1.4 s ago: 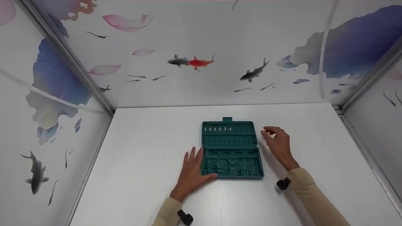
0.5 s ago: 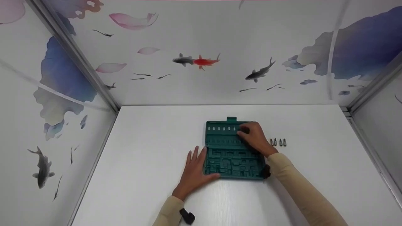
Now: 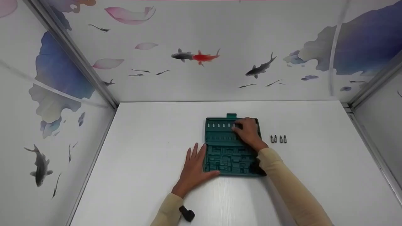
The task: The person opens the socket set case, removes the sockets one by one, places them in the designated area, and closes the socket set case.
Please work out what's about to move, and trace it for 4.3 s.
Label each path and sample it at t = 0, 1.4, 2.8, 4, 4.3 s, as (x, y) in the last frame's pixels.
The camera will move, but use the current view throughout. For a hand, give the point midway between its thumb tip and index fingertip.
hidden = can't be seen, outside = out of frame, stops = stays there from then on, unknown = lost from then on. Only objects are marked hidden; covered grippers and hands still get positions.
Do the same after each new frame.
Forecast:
small silver bit socket: (234, 126) (236, 122) (278, 132) (290, 138) (289, 138)
right hand: (237, 125) (239, 123) (279, 133) (291, 140) (291, 140)

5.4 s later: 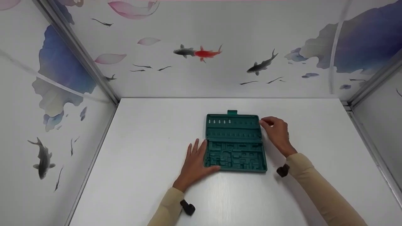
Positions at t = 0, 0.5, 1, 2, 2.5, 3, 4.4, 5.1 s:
small silver bit socket: (230, 122) (230, 122) (230, 122) (229, 121) (241, 115) (256, 120) (293, 137) (291, 135)
right hand: (262, 121) (245, 120) (234, 121) (232, 121) (244, 116) (259, 121) (295, 138) (293, 137)

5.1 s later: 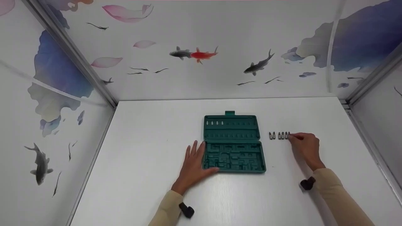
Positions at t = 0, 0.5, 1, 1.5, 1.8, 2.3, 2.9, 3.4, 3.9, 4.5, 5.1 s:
small silver bit socket: (222, 123) (222, 123) (222, 123) (222, 123) (222, 123) (222, 123) (222, 123) (222, 123) (222, 123) (230, 117) (251, 124)
right hand: (291, 137) (286, 132) (260, 128) (247, 127) (238, 126) (228, 124) (225, 123) (224, 123) (225, 123) (233, 118) (253, 125)

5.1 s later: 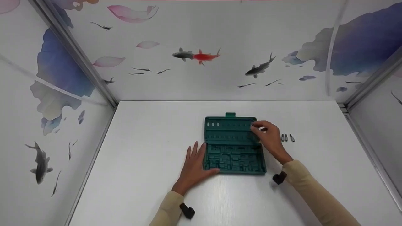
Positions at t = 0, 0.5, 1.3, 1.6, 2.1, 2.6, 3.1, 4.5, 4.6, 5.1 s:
small silver bit socket: (252, 126) (273, 134) (295, 139) stops
right hand: (254, 127) (275, 134) (296, 139) (299, 139) (297, 139) (296, 135) (266, 132) (222, 126) stops

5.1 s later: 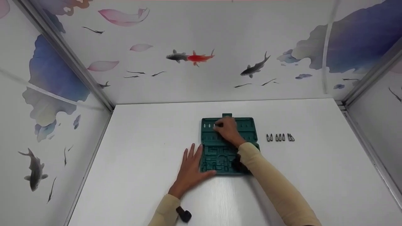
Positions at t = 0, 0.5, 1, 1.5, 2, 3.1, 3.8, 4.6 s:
small silver bit socket: (214, 126) (214, 125) (217, 120) (239, 125) (257, 137) (298, 136) (294, 137) hidden
right hand: (218, 126) (217, 125) (220, 121) (241, 125) (259, 137) (299, 137) (296, 138) (289, 132)

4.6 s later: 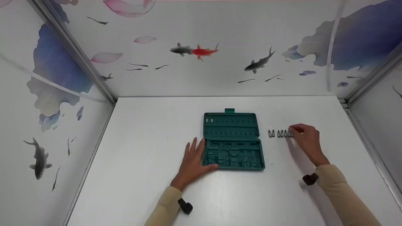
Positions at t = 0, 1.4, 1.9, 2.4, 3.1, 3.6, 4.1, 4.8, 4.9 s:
small silver bit socket: (212, 120) (212, 120) (212, 120) (212, 120) (212, 120) (212, 119) (212, 115) (250, 118) (256, 119)
right hand: (291, 128) (239, 129) (226, 127) (215, 123) (215, 121) (215, 119) (216, 115) (253, 118) (258, 119)

